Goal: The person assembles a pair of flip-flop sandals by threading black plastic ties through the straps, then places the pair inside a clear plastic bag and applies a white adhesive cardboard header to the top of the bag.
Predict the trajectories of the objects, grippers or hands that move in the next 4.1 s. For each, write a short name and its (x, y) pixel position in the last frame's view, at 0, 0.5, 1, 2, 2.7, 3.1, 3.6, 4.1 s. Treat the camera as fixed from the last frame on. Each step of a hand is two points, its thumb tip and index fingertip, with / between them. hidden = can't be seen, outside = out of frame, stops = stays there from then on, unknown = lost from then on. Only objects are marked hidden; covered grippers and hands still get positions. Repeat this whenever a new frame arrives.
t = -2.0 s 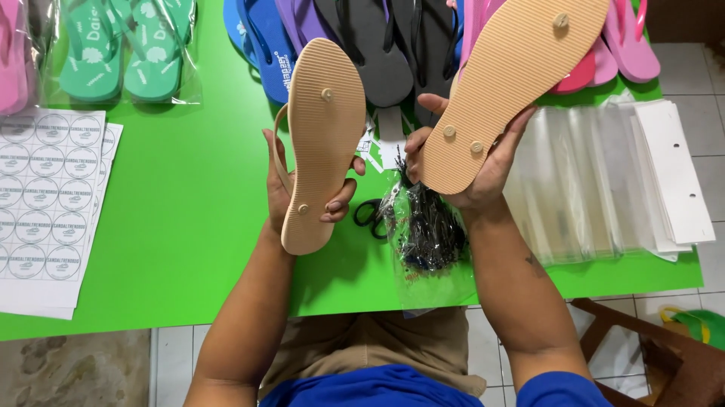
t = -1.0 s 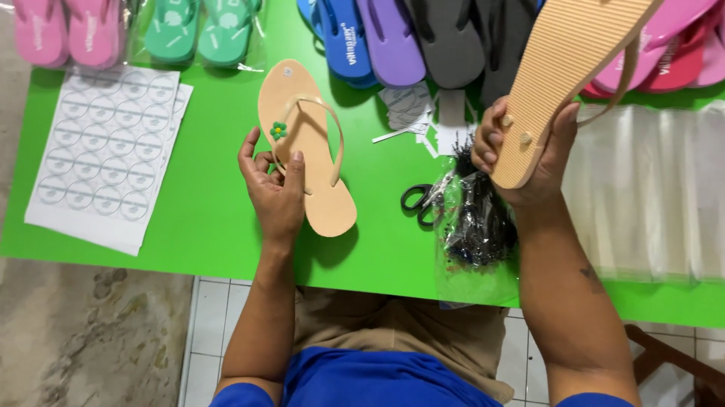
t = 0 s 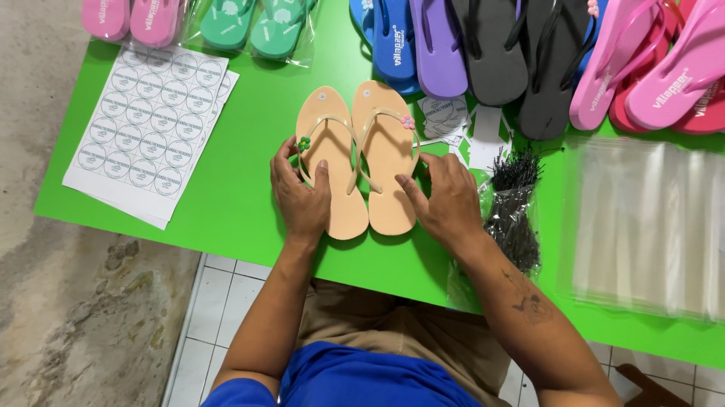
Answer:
left hand: (321, 164)/(293, 138) (326, 164)/(299, 141) (327, 164)/(298, 141) (332, 161)/(297, 136) (334, 159)/(298, 135) (333, 158)/(294, 134) (451, 258)/(463, 258) (535, 271)/(534, 219)
right hand: (400, 179)/(422, 157) (394, 183)/(418, 155) (396, 183)/(415, 154) (394, 181)/(414, 160) (396, 180)/(415, 158) (395, 180)/(415, 160) (569, 128)/(567, 137) (529, 147)/(536, 150)

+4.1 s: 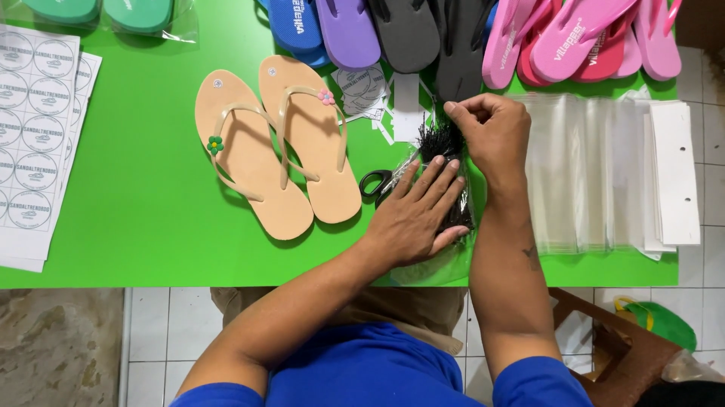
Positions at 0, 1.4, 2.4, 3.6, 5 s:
thin black plastic tie: hidden (479, 108) (476, 105) (417, 124) (432, 116)
left hand: (467, 231)/(461, 178) (464, 230)/(460, 178) (472, 230)/(468, 187) (395, 138)/(395, 129) (332, 134)/(333, 124)
right hand: (449, 105)/(455, 107) (488, 87)/(485, 87) (483, 86)/(484, 80) (439, 104)/(430, 102) (438, 107)/(436, 102)

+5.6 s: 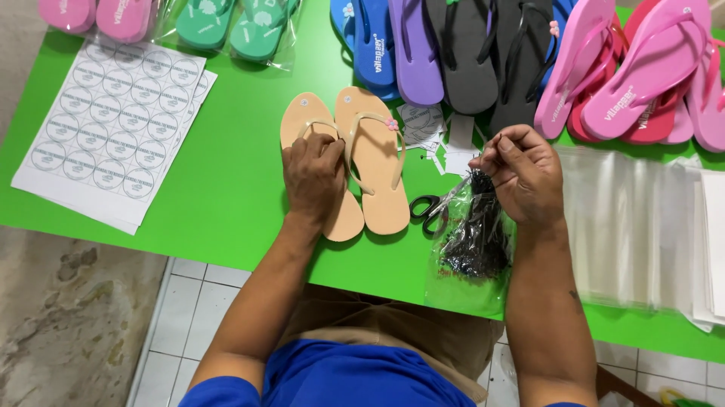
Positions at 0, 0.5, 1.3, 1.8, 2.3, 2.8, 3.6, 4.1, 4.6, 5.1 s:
thin black plastic tie: (484, 151) (403, 144) (391, 164) (384, 164) (366, 161) (368, 156) (366, 161) stops
left hand: (339, 149)/(339, 149) (349, 157)/(346, 152) (347, 154)/(344, 155) (342, 152)/(340, 153) (355, 158)/(353, 154) (352, 158)/(352, 151) (359, 160)/(357, 155) (361, 161)/(359, 155) stops
right hand: (502, 140)/(498, 139) (428, 139)/(426, 137) (411, 149)/(408, 147) (401, 154)/(399, 151) (382, 162)/(379, 161) (383, 159)/(380, 161) (375, 164)/(374, 167) stops

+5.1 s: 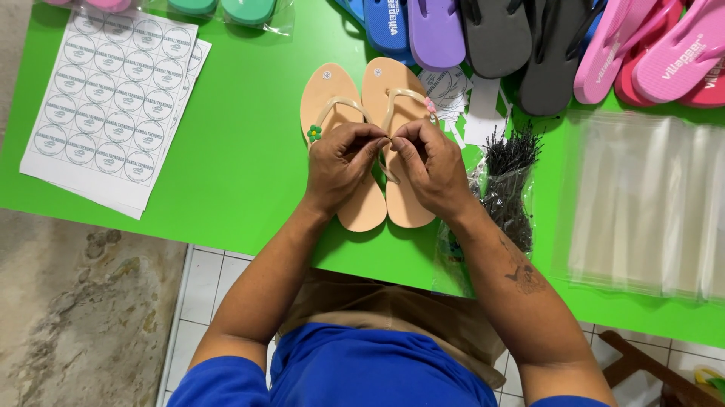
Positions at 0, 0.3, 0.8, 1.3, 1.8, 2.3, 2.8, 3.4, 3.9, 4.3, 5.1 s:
left hand: (384, 137)/(382, 132) (385, 136)/(383, 131) (384, 136)/(382, 132) (382, 138)/(380, 133) (381, 137)/(380, 127) (365, 141)/(360, 122) (368, 133)/(366, 123) (372, 133)/(373, 128) (374, 135)/(377, 128) (374, 137)/(375, 132) (374, 139)/(375, 135)

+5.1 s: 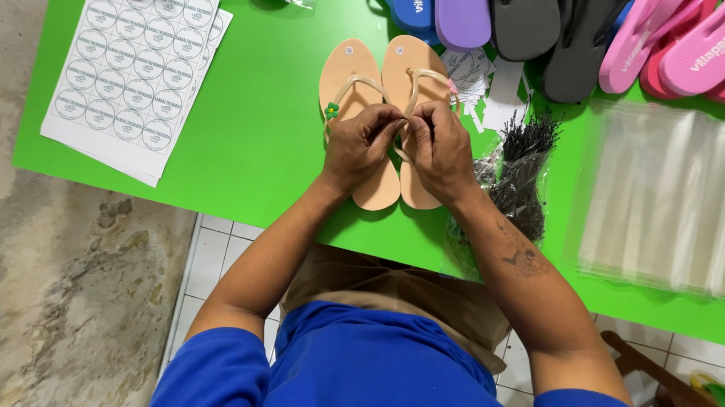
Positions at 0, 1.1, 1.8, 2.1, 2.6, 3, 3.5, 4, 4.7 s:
beige flip-flop with green flower: (358, 123) (358, 123) (358, 123) (363, 132) (348, 117) (352, 22) (324, 21) stops
beige flip-flop with pink flower: (419, 121) (419, 121) (419, 121) (419, 121) (404, 122) (413, 33) (383, 25) stops
left hand: (399, 118)/(400, 114) (393, 117)/(395, 119) (370, 119)/(381, 100) (417, 141)/(374, 100) (379, 133)/(371, 92) (399, 26)/outside (423, 89)/(398, 52) (426, 88)/(408, 55) (711, 256)/(644, 197)
right hand: (413, 117)/(413, 123) (408, 118)/(407, 124) (601, 101)/(593, 98) (713, 215)/(681, 207) (648, 228)/(637, 228) (638, 227)/(630, 227) (635, 223)/(650, 229) (657, 238)/(659, 248) (704, 264)/(671, 263)

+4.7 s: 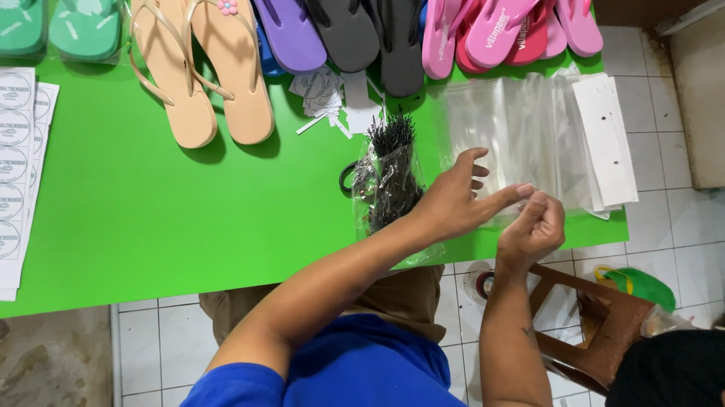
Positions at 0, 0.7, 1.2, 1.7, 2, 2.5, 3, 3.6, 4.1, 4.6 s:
beige flip-flop with green flower: (172, 66) (172, 66) (172, 66) (172, 66) (172, 66) (172, 66) (172, 66) (172, 66) (295, 32) (302, 69)
beige flip-flop with pink flower: (234, 60) (234, 60) (234, 60) (234, 60) (234, 60) (234, 60) (234, 60) (209, 4) (401, 13) (383, 39)
clear plastic bag with white header: (535, 145) (532, 147) (492, 168) (251, 195) (170, 205) (149, 215) (156, 203) stops
left hand: (526, 191)/(482, 155) (503, 119)/(501, 130) (397, 224)/(403, 217) (59, 222)/(84, 226) outside (148, 194)/(102, 178) (225, 159)/(151, 130) (223, 157)/(156, 128) (225, 156)/(162, 129) (223, 163)/(195, 140)
right hand: (544, 193)/(525, 200) (547, 263)/(481, 197) (566, 207)/(559, 179) (382, 225)/(374, 222) (279, 243)/(287, 260) (237, 248)/(275, 264) (232, 163)/(265, 146) (209, 10)/(224, 22) (398, 35)/(388, 44) (362, 106)/(381, 106)

